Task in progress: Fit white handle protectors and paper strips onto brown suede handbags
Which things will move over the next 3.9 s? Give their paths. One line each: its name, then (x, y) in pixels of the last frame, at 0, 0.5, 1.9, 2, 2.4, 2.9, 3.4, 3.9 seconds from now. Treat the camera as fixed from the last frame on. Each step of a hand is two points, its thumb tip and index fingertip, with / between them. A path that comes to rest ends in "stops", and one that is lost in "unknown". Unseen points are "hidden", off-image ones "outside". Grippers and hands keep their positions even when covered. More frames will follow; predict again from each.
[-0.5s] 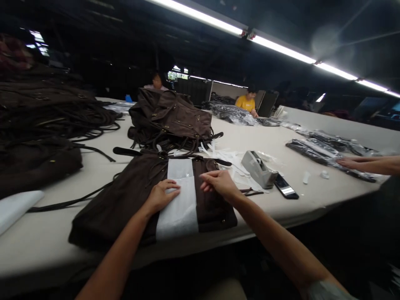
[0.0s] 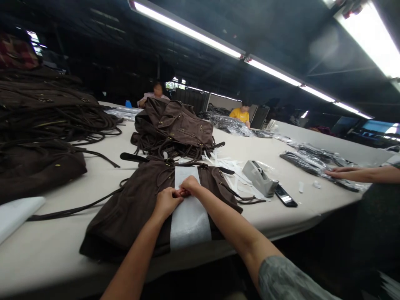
brown suede handbag with white paper band: (175, 208) (178, 208) (190, 205) (185, 207) (188, 215) (190, 215) (217, 207) (187, 197)
left hand: (181, 198)/(180, 198) (182, 199)/(179, 199) (132, 215)/(123, 211) (122, 210)/(109, 221) (94, 224)/(96, 233) (117, 223)/(112, 209) (192, 216)/(203, 189) (168, 205)/(157, 205)
right hand: (175, 182)/(177, 185) (181, 202)/(190, 200) (227, 202)/(232, 207) (235, 207)/(236, 216) (241, 218)/(246, 217) (244, 224)/(245, 221) (271, 178)/(259, 175) (95, 149)/(123, 160)

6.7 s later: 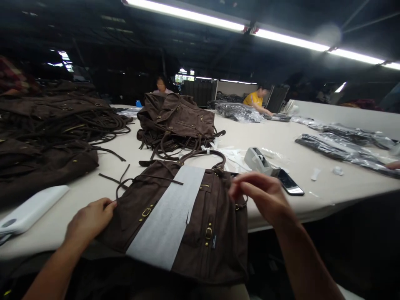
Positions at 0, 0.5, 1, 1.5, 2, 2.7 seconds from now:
brown suede handbag with white paper band: (175, 217) (176, 216) (177, 215) (178, 212) (178, 210) (179, 209)
left hand: (118, 202)/(115, 208) (167, 165)/(162, 162) (166, 164)/(164, 166) (180, 167)/(183, 161) (181, 166)/(185, 166) (179, 166)/(182, 166)
right hand: (223, 173)/(221, 170) (200, 169)/(202, 172) (204, 168)/(205, 175) (205, 172)/(206, 178) stops

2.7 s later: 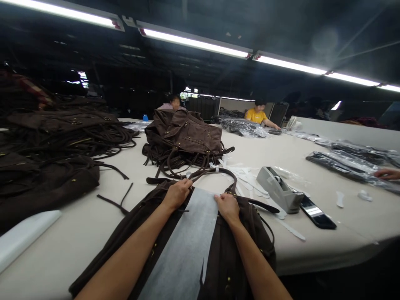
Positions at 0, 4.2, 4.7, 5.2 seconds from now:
brown suede handbag with white paper band: (188, 243) (263, 129) (269, 149) (269, 148)
right hand: (217, 196)/(218, 203) (296, 122)/(302, 120) (269, 154)/(270, 150) (220, 154)/(217, 148)

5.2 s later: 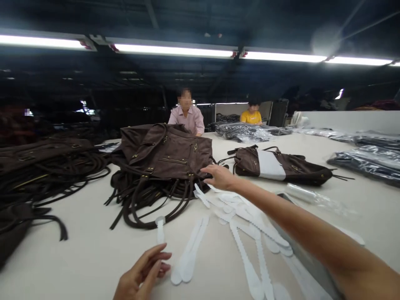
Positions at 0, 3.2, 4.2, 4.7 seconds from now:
brown suede handbag: (166, 152) outside hidden outside
right hand: (205, 180)/(200, 171) outside outside unknown

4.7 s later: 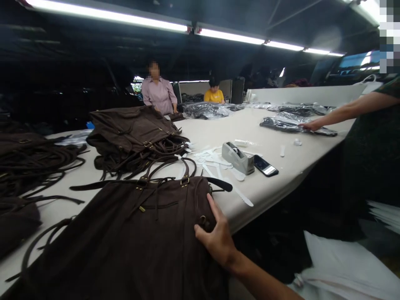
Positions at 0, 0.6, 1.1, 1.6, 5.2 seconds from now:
brown suede handbag: (125, 246) (157, 210) (153, 213) (153, 219) (133, 223)
right hand: (198, 225)/(209, 193) (203, 174)/(204, 171) (202, 232)/(198, 209) (190, 215)/(190, 209) (215, 217)/(199, 214)

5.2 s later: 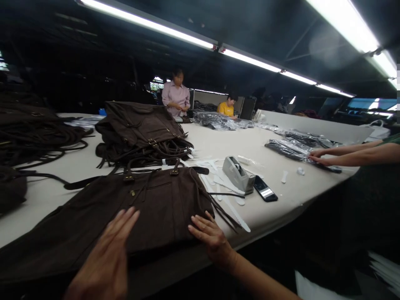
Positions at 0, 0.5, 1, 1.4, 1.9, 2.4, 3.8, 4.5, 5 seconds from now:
brown suede handbag: (119, 225) (124, 224) (120, 224) (120, 221) (145, 205) (169, 186) (147, 201) (146, 207) (148, 210)
left hand: (132, 241)/(140, 210) (183, 215)/(189, 200) (186, 216)/(193, 201) (185, 212)/(192, 200) (194, 196)/(191, 184) (178, 201)/(184, 195) (191, 197)/(186, 184) (188, 191)/(187, 183) (190, 190)/(185, 190)
right hand: (205, 235)/(188, 228) (203, 250)/(192, 229) unknown

